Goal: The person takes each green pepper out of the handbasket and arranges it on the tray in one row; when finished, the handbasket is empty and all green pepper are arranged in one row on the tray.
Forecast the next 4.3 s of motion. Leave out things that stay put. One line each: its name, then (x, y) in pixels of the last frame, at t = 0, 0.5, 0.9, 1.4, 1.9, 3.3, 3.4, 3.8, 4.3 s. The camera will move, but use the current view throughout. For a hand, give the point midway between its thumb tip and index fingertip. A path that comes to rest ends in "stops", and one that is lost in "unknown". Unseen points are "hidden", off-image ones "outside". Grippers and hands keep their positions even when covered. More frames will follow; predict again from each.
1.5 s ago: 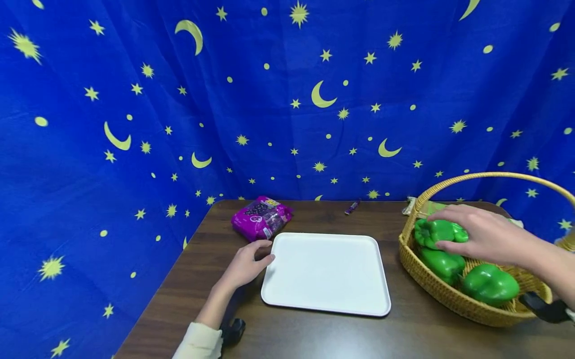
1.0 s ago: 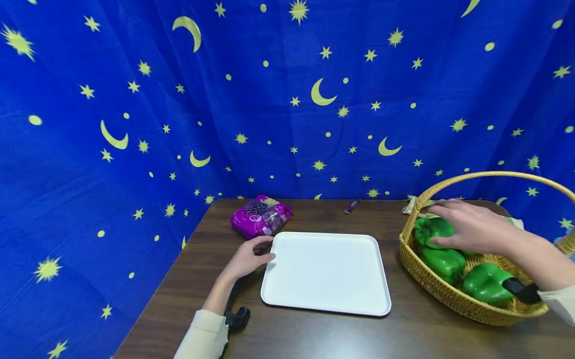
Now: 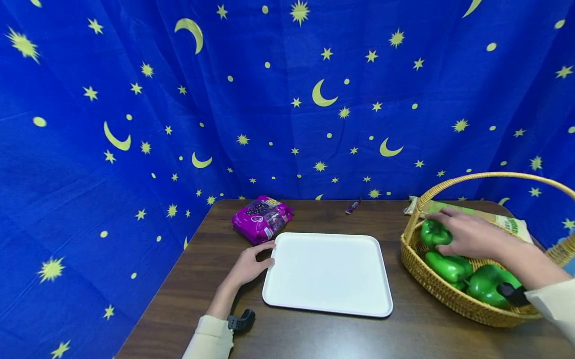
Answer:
green bell pepper: (437, 234) (443, 228) (447, 231) (438, 249) (396, 249) (322, 239) (319, 240) (311, 235) (297, 235)
right hand: (429, 232) (433, 225) (441, 224) (432, 240) (391, 243) (320, 237) (317, 237) (311, 231) (297, 229)

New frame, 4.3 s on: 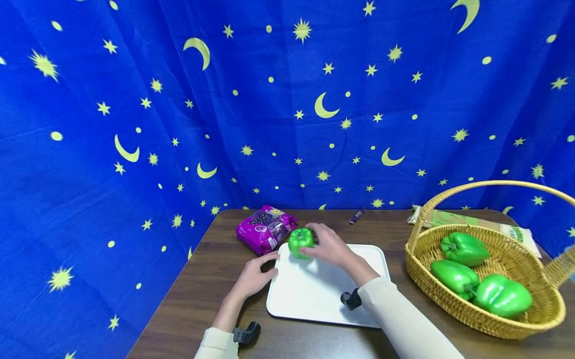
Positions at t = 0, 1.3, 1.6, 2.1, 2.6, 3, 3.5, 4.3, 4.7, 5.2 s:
green bell pepper: (301, 243) (292, 241) stops
right hand: (300, 238) (294, 236) (293, 236) (298, 232) (311, 226) (327, 224) (360, 229) (425, 247) (440, 259) (450, 275)

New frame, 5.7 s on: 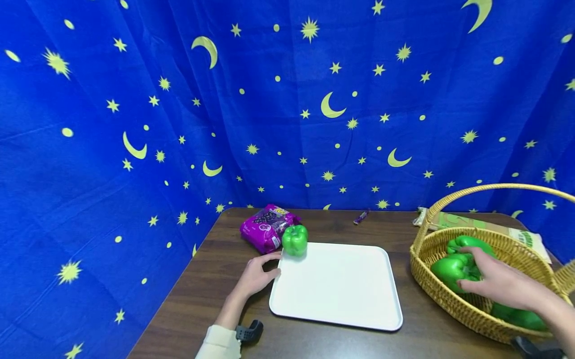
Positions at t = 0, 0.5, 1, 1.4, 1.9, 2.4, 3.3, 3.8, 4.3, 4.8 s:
green bell pepper: (454, 272) (441, 259) (447, 263) (446, 264) (445, 263) (446, 265) (441, 246) (416, 247) (387, 238) (365, 237)
right hand: (455, 266) (436, 258) (439, 259) (439, 263) (435, 263) (439, 264) (428, 243) (406, 241) (380, 236) (359, 235)

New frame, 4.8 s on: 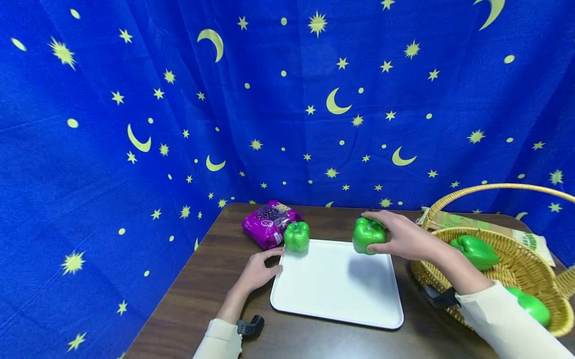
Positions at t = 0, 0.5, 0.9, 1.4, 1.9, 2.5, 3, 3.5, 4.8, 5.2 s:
green bell pepper: (369, 235) (352, 237) (338, 238) (327, 238) (321, 238) stops
right hand: (362, 234) (348, 235) (335, 236) (323, 237) (319, 236) (321, 232) (339, 237) (380, 254) (457, 253) (460, 254)

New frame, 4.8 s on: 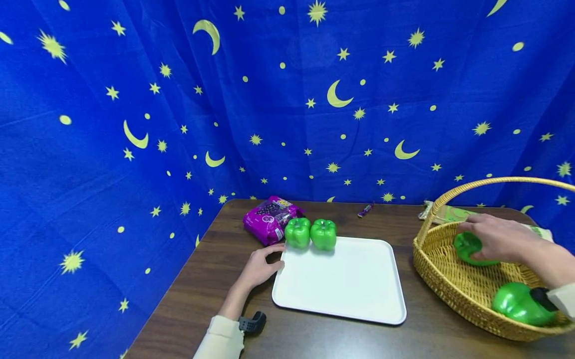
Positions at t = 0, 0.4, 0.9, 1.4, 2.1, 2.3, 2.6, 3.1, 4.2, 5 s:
green bell pepper: (473, 248) (470, 249) (473, 250) (467, 240) (451, 241) (437, 241) (421, 233) (380, 233) (355, 236) (352, 237)
right hand: (461, 248) (464, 249) (466, 250) (457, 238) (440, 236) (427, 237) (411, 230) (373, 230) (349, 233) (347, 234)

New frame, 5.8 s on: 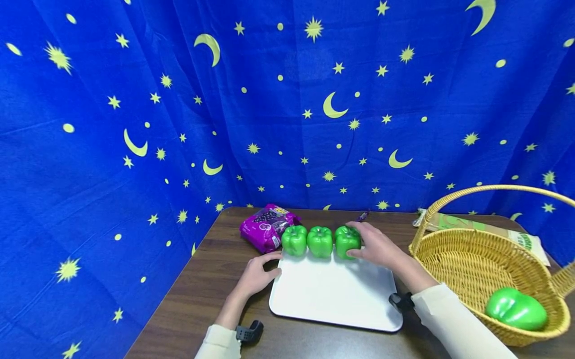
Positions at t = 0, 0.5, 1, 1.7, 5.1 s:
green bell pepper: (517, 309) (517, 309) (517, 309) (517, 309) (481, 286)
right hand: (345, 239) (348, 235) (351, 237) (366, 249) (459, 264)

